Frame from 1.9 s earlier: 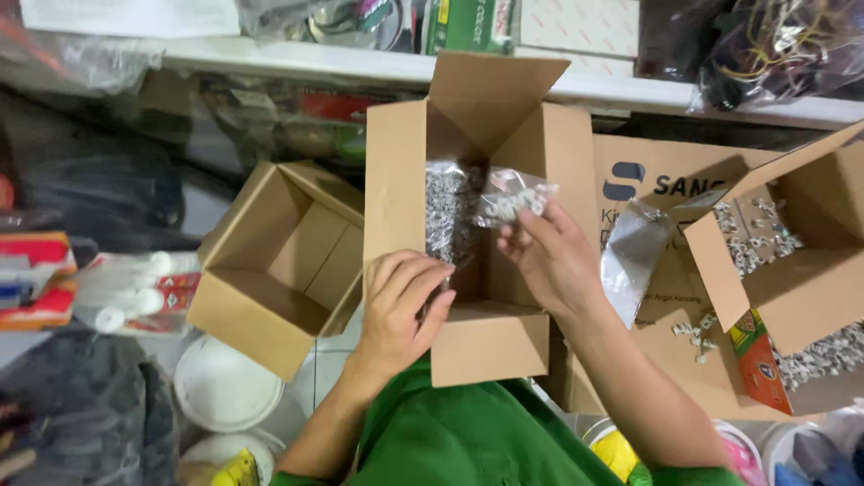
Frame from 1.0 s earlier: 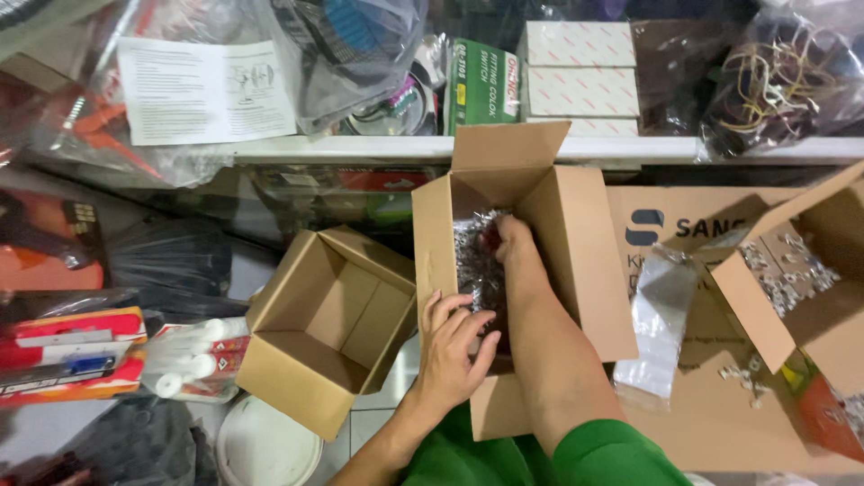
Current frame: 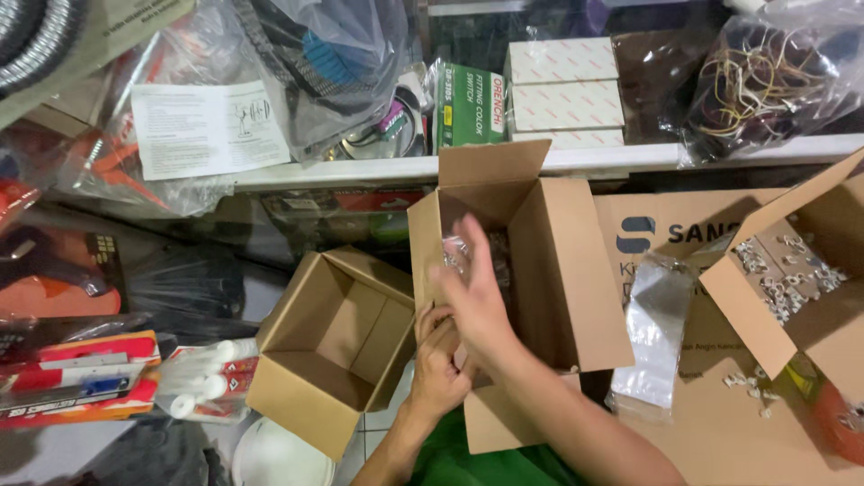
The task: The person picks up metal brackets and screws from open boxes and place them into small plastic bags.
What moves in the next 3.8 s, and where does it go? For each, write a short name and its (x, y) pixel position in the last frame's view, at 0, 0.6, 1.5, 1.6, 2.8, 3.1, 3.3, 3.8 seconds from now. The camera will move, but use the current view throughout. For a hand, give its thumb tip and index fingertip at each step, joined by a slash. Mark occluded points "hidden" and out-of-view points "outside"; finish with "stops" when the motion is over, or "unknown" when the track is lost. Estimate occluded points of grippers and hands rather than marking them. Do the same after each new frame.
stack of empty clear plastic bags: (651, 331) (651, 331) (651, 331) (651, 331) (651, 331) (637, 288) (624, 295) (631, 373)
left hand: (484, 350)/(475, 324) (497, 355)/(495, 336) (580, 436)/(589, 443) (579, 443)/(587, 450) (666, 403)/(661, 371) (640, 341)/(611, 292) (619, 348)/(592, 302) (610, 423)/(595, 368)
right hand: (438, 272)/(466, 223) (548, 357)/(538, 331) (607, 398)/(599, 376) (617, 403)/(611, 382) (708, 386)/(704, 364) (694, 383)/(694, 359) (692, 381)/(691, 356) (654, 351)/(650, 325)

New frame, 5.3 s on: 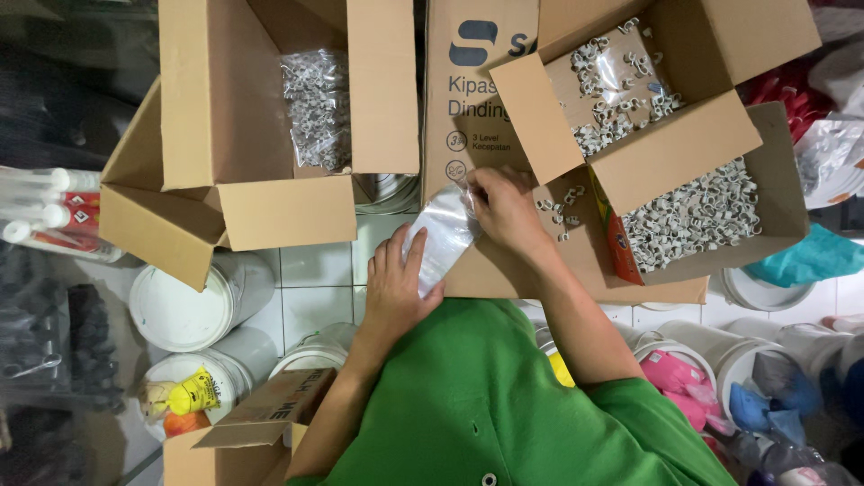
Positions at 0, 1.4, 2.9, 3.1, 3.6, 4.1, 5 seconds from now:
stack of empty clear plastic bags: (441, 236) (450, 220) (463, 148) stops
single small clear plastic bag: hidden (480, 250) (479, 224) (505, 206) (523, 193) stops
handful of small grey clips: hidden hidden hidden hidden (565, 161) (547, 150) (545, 137)
left hand: (438, 284)/(421, 229) (447, 277)/(431, 221) (449, 217)/(457, 228) (463, 199)/(474, 201) (488, 188)/(498, 193) (480, 185)/(487, 191) (483, 195)/(488, 199)
right hand: (470, 196)/(466, 181) (500, 255)/(492, 251) (641, 177)/(643, 154) (655, 123)/(651, 88) (594, 126)/(568, 97) (557, 174)/(539, 132) (552, 151)/(527, 130)

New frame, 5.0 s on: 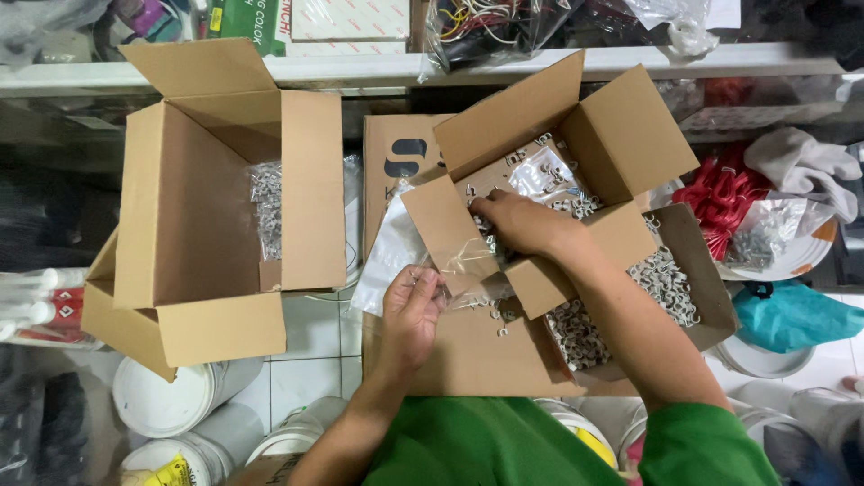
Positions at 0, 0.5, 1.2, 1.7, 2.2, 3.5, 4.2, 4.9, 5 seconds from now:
single small clear plastic bag: (462, 275) (443, 294) (414, 318) (415, 325) (414, 320) (423, 325) (396, 332) (408, 327) (408, 328)
handful of small grey clips: (486, 216) (502, 208) (453, 292) (441, 279) (416, 289) stops
left hand: (427, 277)/(432, 281) (404, 289)/(414, 295) (372, 312)/(380, 311) (383, 324)/(394, 318) (379, 316)/(390, 317) (387, 316)/(401, 317) (416, 359)/(365, 308) (414, 336)/(402, 304) (417, 337)/(404, 305)
right hand: (496, 227)/(472, 208) (502, 197)/(503, 196) (475, 285)/(474, 273) (453, 283)/(448, 261) (453, 300)/(450, 284) (466, 301)/(441, 305) (435, 330)/(441, 322) (464, 289)/(470, 269) (460, 283)/(465, 266)

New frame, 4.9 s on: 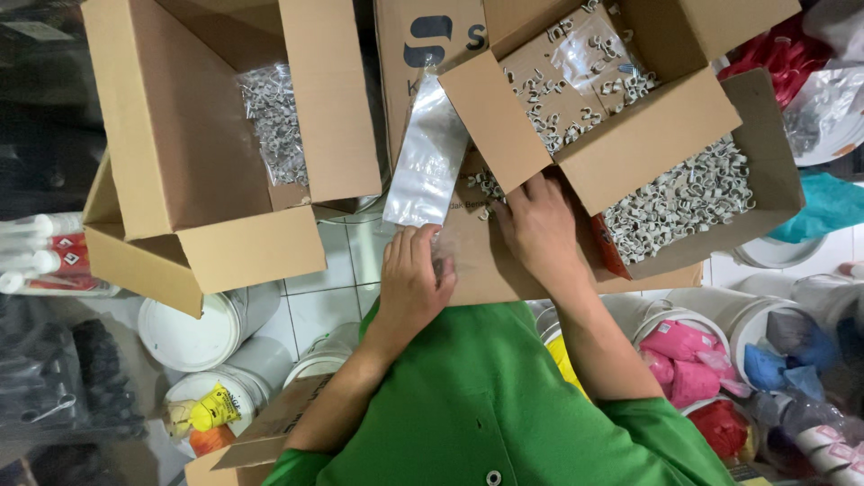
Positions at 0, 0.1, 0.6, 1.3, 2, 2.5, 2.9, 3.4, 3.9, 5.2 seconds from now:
small grey cable clip: hidden hidden (504, 195) (461, 250) hidden hidden hidden hidden hidden hidden
small grey cable clip: hidden hidden hidden hidden hidden hidden hidden (497, 191) (468, 242) hidden
right hand: (500, 208)/(506, 186) (495, 202)/(500, 182) (509, 200)/(514, 191) (470, 254)/(472, 245) (499, 205)/(495, 188) (483, 189)/(482, 174) (488, 192)/(492, 170) (498, 188)/(499, 177) (474, 249)/(469, 235) (478, 198)/(482, 172)

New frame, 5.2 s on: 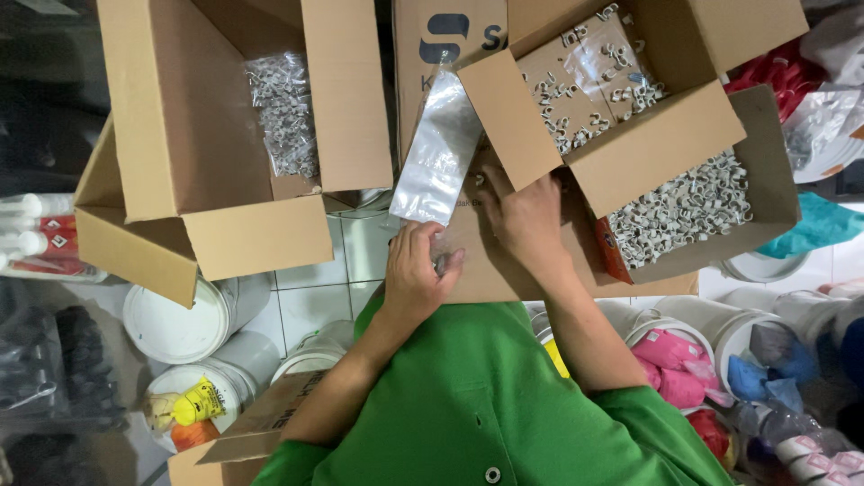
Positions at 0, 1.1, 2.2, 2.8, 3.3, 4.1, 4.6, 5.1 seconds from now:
right hand: (484, 197)/(490, 172) (504, 197)/(511, 180) (500, 190)/(502, 181) (504, 189)/(503, 176) (516, 195)/(499, 173) (497, 204)/(496, 187) (510, 193)/(504, 180) (506, 199)/(511, 190)

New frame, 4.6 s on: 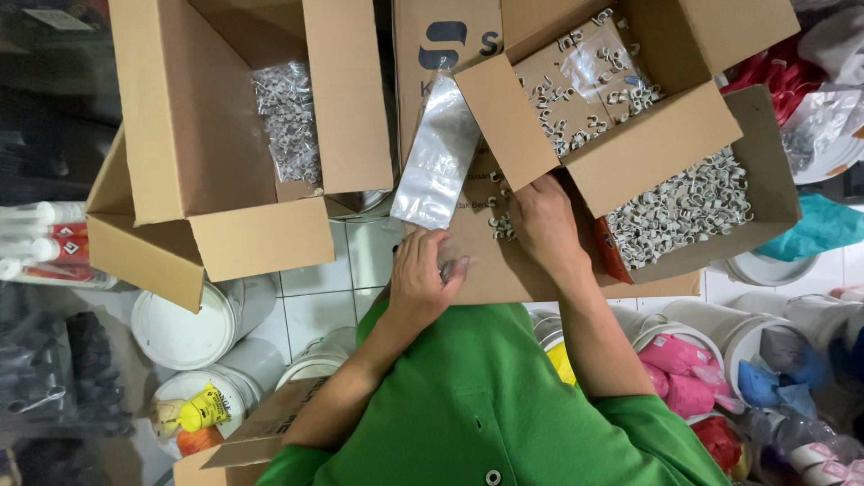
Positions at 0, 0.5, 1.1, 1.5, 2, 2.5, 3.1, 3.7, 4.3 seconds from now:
single small clear plastic bag: (450, 263) (455, 259) (464, 250) (462, 250) (453, 256) stops
small grey cable clip: hidden (509, 208) (479, 237) hidden hidden hidden hidden hidden hidden
right hand: (515, 200)/(509, 187) (510, 206)/(516, 197) (486, 238)/(490, 224) (499, 228)/(491, 217) (493, 236)/(498, 202) (494, 219)/(493, 206) (493, 227)/(497, 217) (528, 264)/(523, 249) (528, 262)/(529, 251)

